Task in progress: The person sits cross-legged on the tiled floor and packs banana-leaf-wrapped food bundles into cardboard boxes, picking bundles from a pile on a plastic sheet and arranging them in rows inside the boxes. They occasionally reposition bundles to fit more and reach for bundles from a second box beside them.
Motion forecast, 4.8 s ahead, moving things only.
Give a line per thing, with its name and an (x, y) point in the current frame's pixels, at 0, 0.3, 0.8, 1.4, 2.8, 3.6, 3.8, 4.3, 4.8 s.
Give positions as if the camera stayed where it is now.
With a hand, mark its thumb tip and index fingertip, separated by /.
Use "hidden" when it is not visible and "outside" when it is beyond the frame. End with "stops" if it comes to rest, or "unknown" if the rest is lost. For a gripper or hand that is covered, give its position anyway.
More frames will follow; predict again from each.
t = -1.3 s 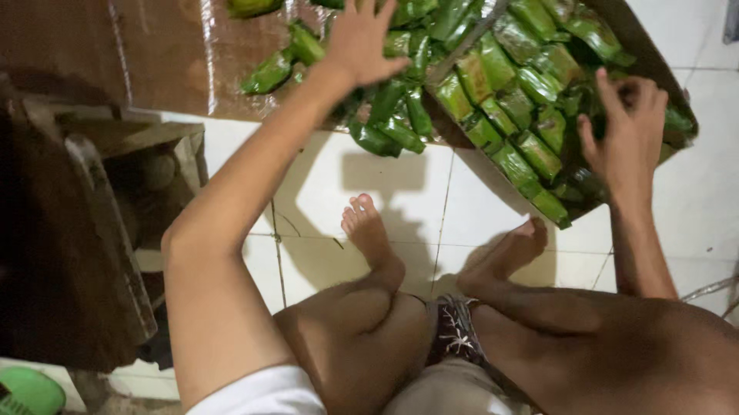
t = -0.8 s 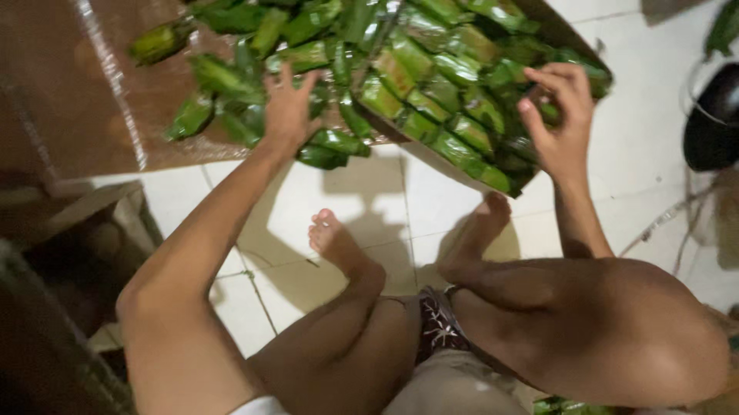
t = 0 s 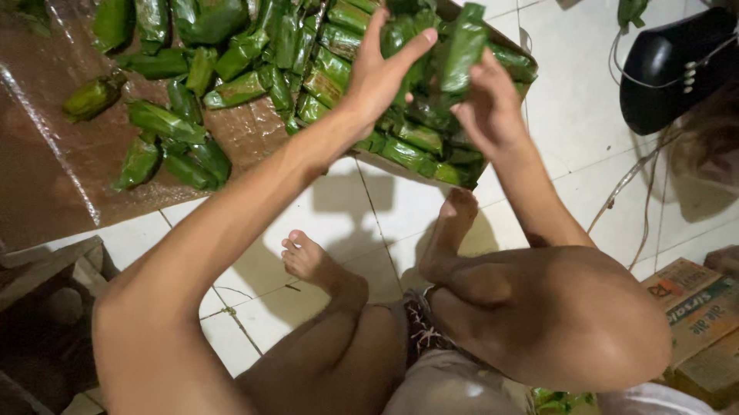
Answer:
glossy green banana-leaf bundle: (463, 48) (465, 59) hidden hidden (508, 63) stops
olive-green banana-leaf bundle: (418, 52) (379, 39) (451, 34) (465, 32) (461, 38) stops
green banana-leaf bundle: (398, 35) (358, 14) (418, 25) (361, 4) (397, 40) (373, 121) stops
left hand: (426, 39)/(387, 11) outside (449, 24)/(424, 13) (385, 13)/outside (412, 31)/(380, 14) (356, 105)/(364, 102) (355, 106)/(363, 102) (356, 105)/(357, 94) (268, 201)/(269, 166)
right hand: (470, 71)/(465, 34) (462, 68)/(456, 29) (470, 60)/(470, 14) (470, 53)/(485, 9) (407, 86)/(411, 36) (384, 142)/(370, 128) (388, 141)/(383, 120) (392, 138)/(388, 115) (301, 177)/(275, 145)

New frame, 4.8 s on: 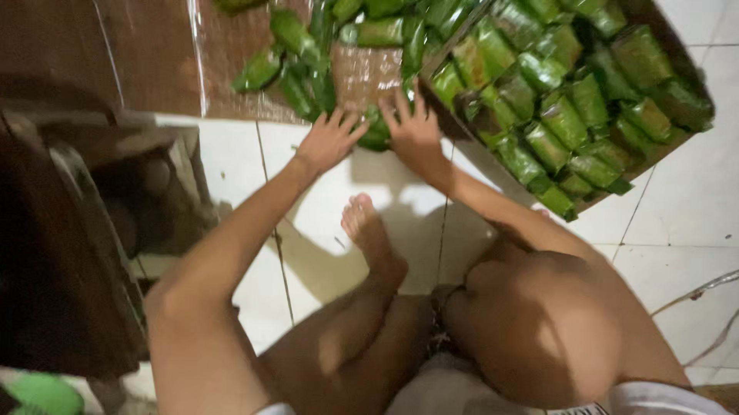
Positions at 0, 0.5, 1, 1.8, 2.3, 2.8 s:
dark green banana-leaf bundle: (369, 138) (343, 112) (377, 84) (362, 90) stops
slim green banana-leaf bundle: (380, 121) (445, 172) (525, 97) (509, 111) (508, 105) (508, 105)
left hand: (350, 154)/(365, 121) (333, 131)/(332, 99) (367, 93)/(351, 69) (495, 85)/(498, 79) (505, 101)/(512, 65) (519, 69)/(495, 56)
right hand: (393, 143)/(384, 103) (433, 188)/(428, 160) (502, 112)/(506, 72) (526, 92)/(535, 58) (519, 130)/(526, 91) (530, 115)/(543, 100)

